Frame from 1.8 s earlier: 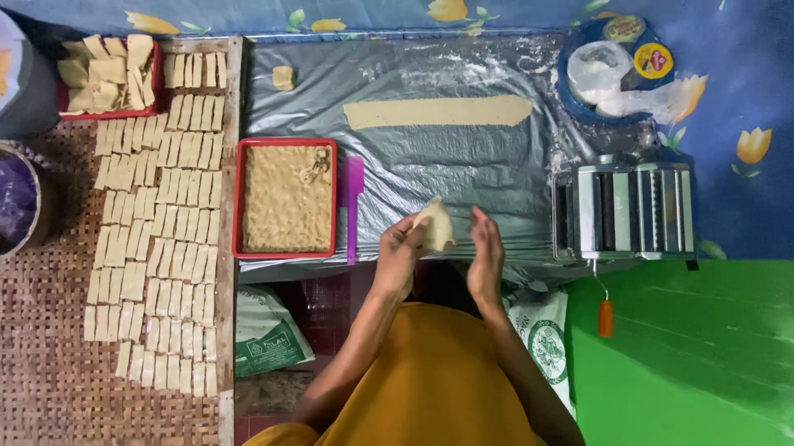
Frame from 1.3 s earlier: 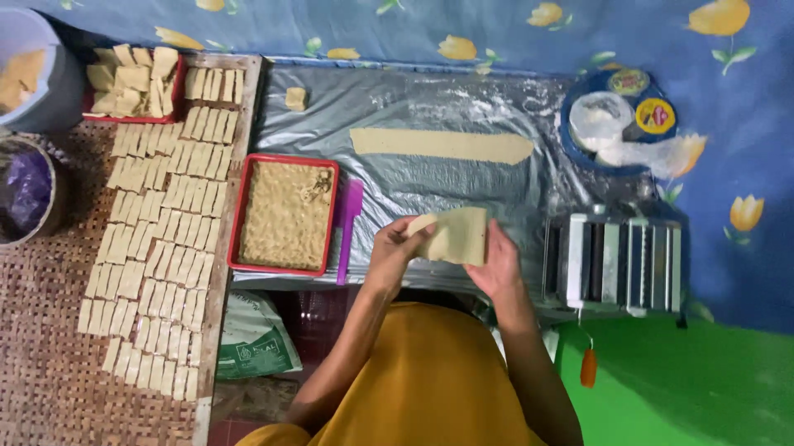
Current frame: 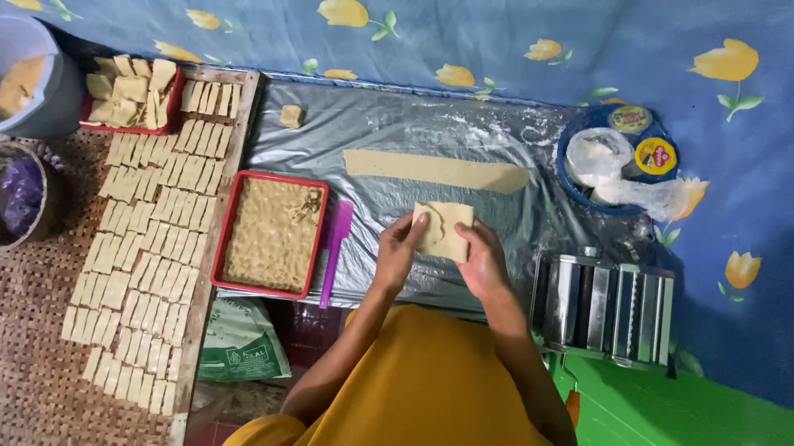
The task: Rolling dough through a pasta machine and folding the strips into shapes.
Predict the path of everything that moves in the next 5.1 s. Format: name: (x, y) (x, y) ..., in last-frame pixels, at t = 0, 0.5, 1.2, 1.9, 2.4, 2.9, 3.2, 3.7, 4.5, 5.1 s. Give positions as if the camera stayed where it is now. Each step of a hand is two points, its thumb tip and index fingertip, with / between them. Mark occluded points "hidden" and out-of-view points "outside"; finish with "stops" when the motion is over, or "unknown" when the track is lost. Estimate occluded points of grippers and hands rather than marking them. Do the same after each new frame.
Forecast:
piece of dough: (443, 230) (427, 215) (427, 195) (434, 225) (427, 228) (427, 237) (441, 223) (444, 224) (435, 224) (442, 219)
left hand: (427, 216)/(432, 212) (426, 214)/(420, 205) (423, 210)/(432, 197) (429, 214)/(438, 215) (423, 211)/(433, 216) (426, 208)/(436, 230) (428, 217)/(429, 217) (427, 215)/(427, 215) (416, 207)/(417, 208) (420, 213)/(418, 200)
right hand: (455, 221)/(450, 218) (431, 222)/(445, 191) (429, 223)/(433, 195) (440, 216)/(450, 194) (435, 215)/(436, 204) (433, 221)/(430, 200) (456, 208)/(457, 191) (446, 216)/(450, 216) (440, 221)/(450, 216) (432, 219)/(440, 201)

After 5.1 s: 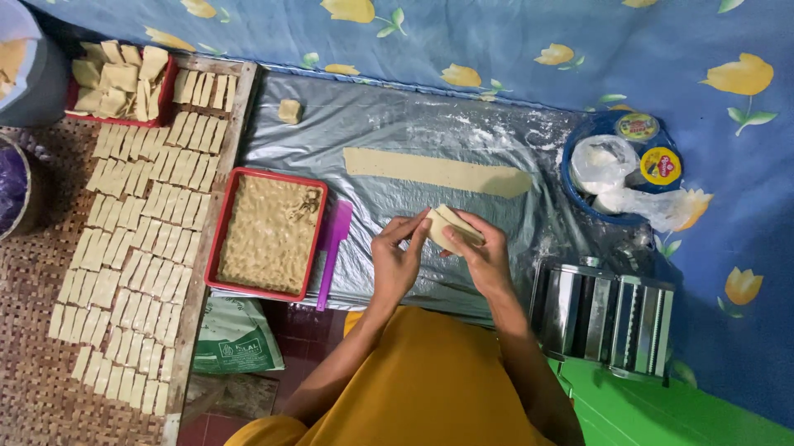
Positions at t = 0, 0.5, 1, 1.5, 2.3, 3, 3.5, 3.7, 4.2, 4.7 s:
piece of dough: (452, 229) (452, 231) (450, 230) (449, 230) (435, 222) (437, 224) stops
left hand: (430, 222)/(428, 209) (430, 223)/(431, 208) (439, 221)/(435, 213) (440, 219)/(434, 218) (441, 219)/(426, 200) (441, 220)/(426, 209) (439, 217)/(430, 209) (442, 220)/(434, 216) (454, 225)/(441, 227) (449, 224)/(442, 232)
right hand: (442, 229)/(450, 210) (440, 231)/(446, 208) (438, 235)/(447, 213) (444, 229)/(449, 214) (457, 215)/(449, 209) (449, 220)/(447, 213) (447, 226)/(450, 214) (453, 223)/(456, 220) (440, 239)/(450, 210) (441, 240)/(447, 223)

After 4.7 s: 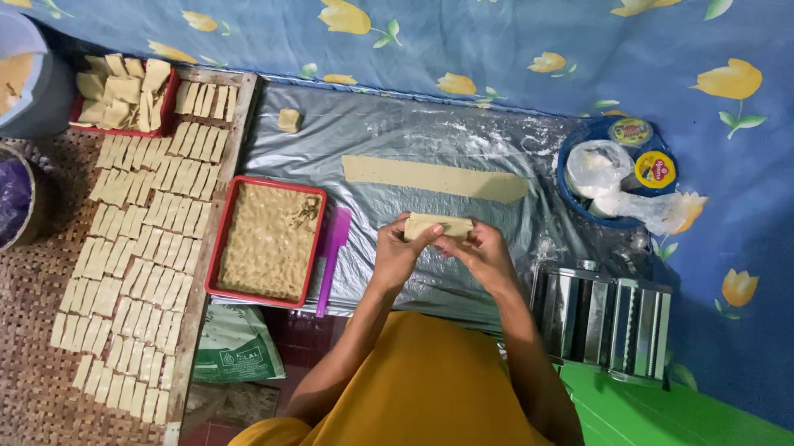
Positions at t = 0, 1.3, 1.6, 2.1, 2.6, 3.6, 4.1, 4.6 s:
left hand: (445, 228)/(438, 235) (415, 228)/(426, 205) (445, 235)/(433, 208) (447, 236)/(437, 236) (442, 226)/(435, 232) (451, 234)/(440, 211) (451, 229)/(444, 216) (440, 220)/(444, 223)
right hand: (437, 243)/(444, 227) (470, 221)/(467, 217) (444, 237)/(449, 229) (450, 230)/(449, 223) (456, 236)/(454, 229) (446, 248)/(452, 236) stops

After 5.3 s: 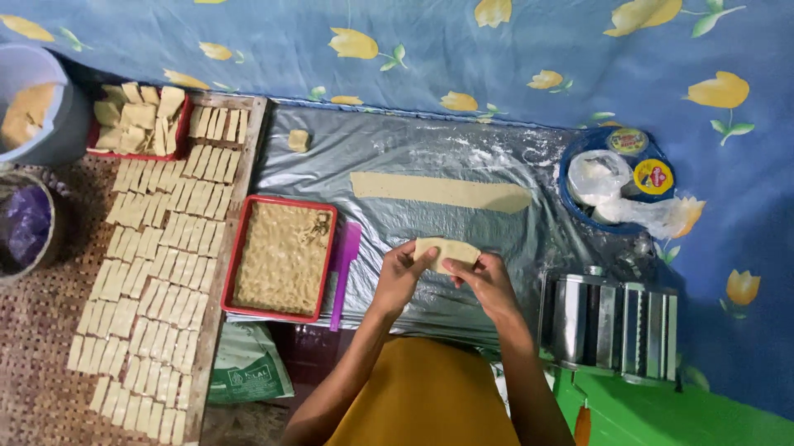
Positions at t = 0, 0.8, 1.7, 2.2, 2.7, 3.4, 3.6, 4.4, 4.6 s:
piece of dough: (447, 254) (411, 276) (418, 272) (408, 278) (426, 274) (451, 295) (450, 303) (416, 290) (405, 287)
left hand: (442, 248)/(444, 244) (401, 270)/(406, 262) (405, 266)/(412, 258) (412, 274)/(405, 260) (419, 278)/(419, 262) (437, 295)/(439, 281) (433, 297)/(437, 282) (404, 278)/(404, 280) (402, 280)/(399, 273)
right hand: (444, 265)/(449, 265) (408, 284)/(416, 283) (416, 280)/(423, 275) (409, 279)/(411, 288) (438, 275)/(434, 284) (457, 291)/(459, 289) (447, 299)/(452, 296) (431, 281)/(428, 279) (428, 276)/(426, 274)

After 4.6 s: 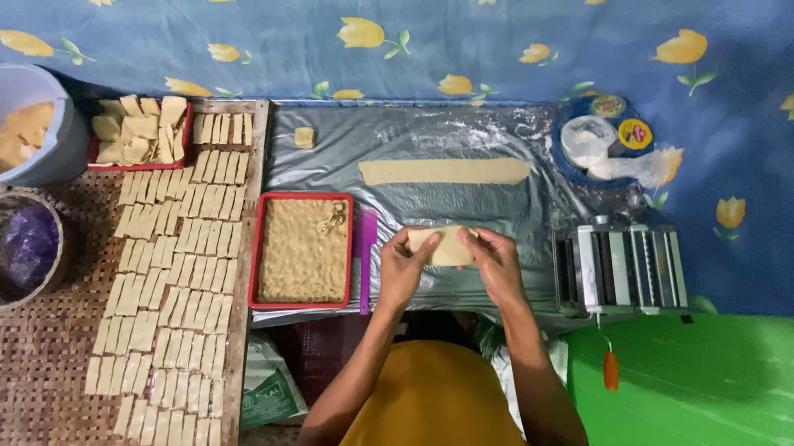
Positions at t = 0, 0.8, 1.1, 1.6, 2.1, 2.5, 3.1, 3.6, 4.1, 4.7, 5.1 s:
piece of dough: (442, 245) (543, 270) (637, 270) (658, 273) (650, 278) (640, 275) (646, 275) (641, 276) (603, 273) stops
pasta machine crank with orange grip: (610, 365) (610, 365) (610, 365) (610, 365) (610, 365) (619, 362) (548, 348) (563, 361) (601, 375) (641, 368) (582, 349)
left hand: (440, 235)/(435, 232) (472, 264)/(472, 259) (556, 287)/(553, 279) (637, 268)/(660, 246) (638, 275)/(648, 262) (646, 263)/(651, 258) (652, 262)/(655, 266) (655, 263)/(661, 262) (552, 255)/(560, 259) (571, 265)/(572, 265) (569, 259)/(567, 259)
right hand: (462, 232)/(458, 232) (540, 270)/(551, 263) (636, 269)/(645, 263) (648, 277)/(651, 267) (656, 302)/(675, 273) (609, 360)/(618, 356) (538, 342)/(542, 366) (545, 358)/(557, 388) (580, 373)/(603, 391) (625, 366)/(637, 390) (571, 342)/(571, 362)

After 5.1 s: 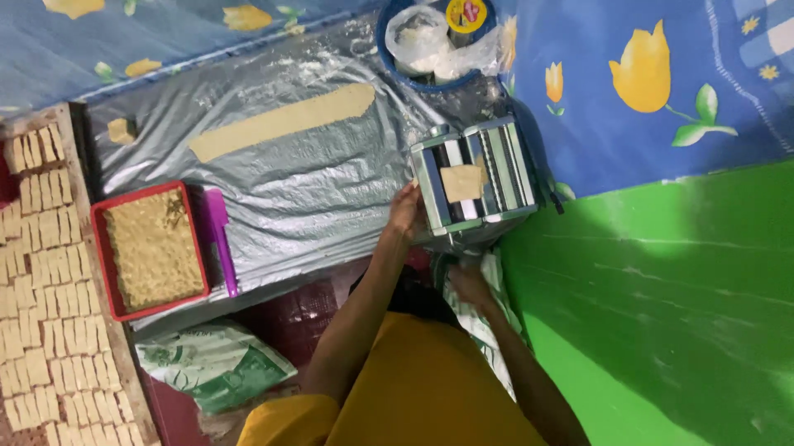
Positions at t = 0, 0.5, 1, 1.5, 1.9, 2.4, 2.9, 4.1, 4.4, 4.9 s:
piece of dough: (462, 183) (443, 186) (410, 192) (411, 197) (397, 198) (390, 201) (393, 203) (384, 209) (375, 210) (343, 211)
pasta machine crank with orange grip: (459, 268) (412, 290) (457, 295) (503, 270) (440, 283) (418, 296) (486, 283) (453, 292) (514, 263) (472, 275)
left hand: (426, 181)/(428, 180) (406, 179)/(406, 181) (381, 187)/(388, 182) (377, 185)/(386, 190) (365, 185)/(372, 200) (359, 191)/(370, 205) (360, 197)/(361, 214) (335, 210)/(356, 212) (321, 216)/(342, 218) (278, 213)/(286, 218)
right hand: (446, 264)/(450, 284) (389, 299)/(408, 319) (439, 301)/(459, 314) (492, 263)/(503, 288) (424, 270)/(433, 286) (398, 298)/(412, 328) (484, 279)/(494, 299) (441, 291)/(462, 311) (500, 260)/(508, 288) (446, 270)/(459, 271)

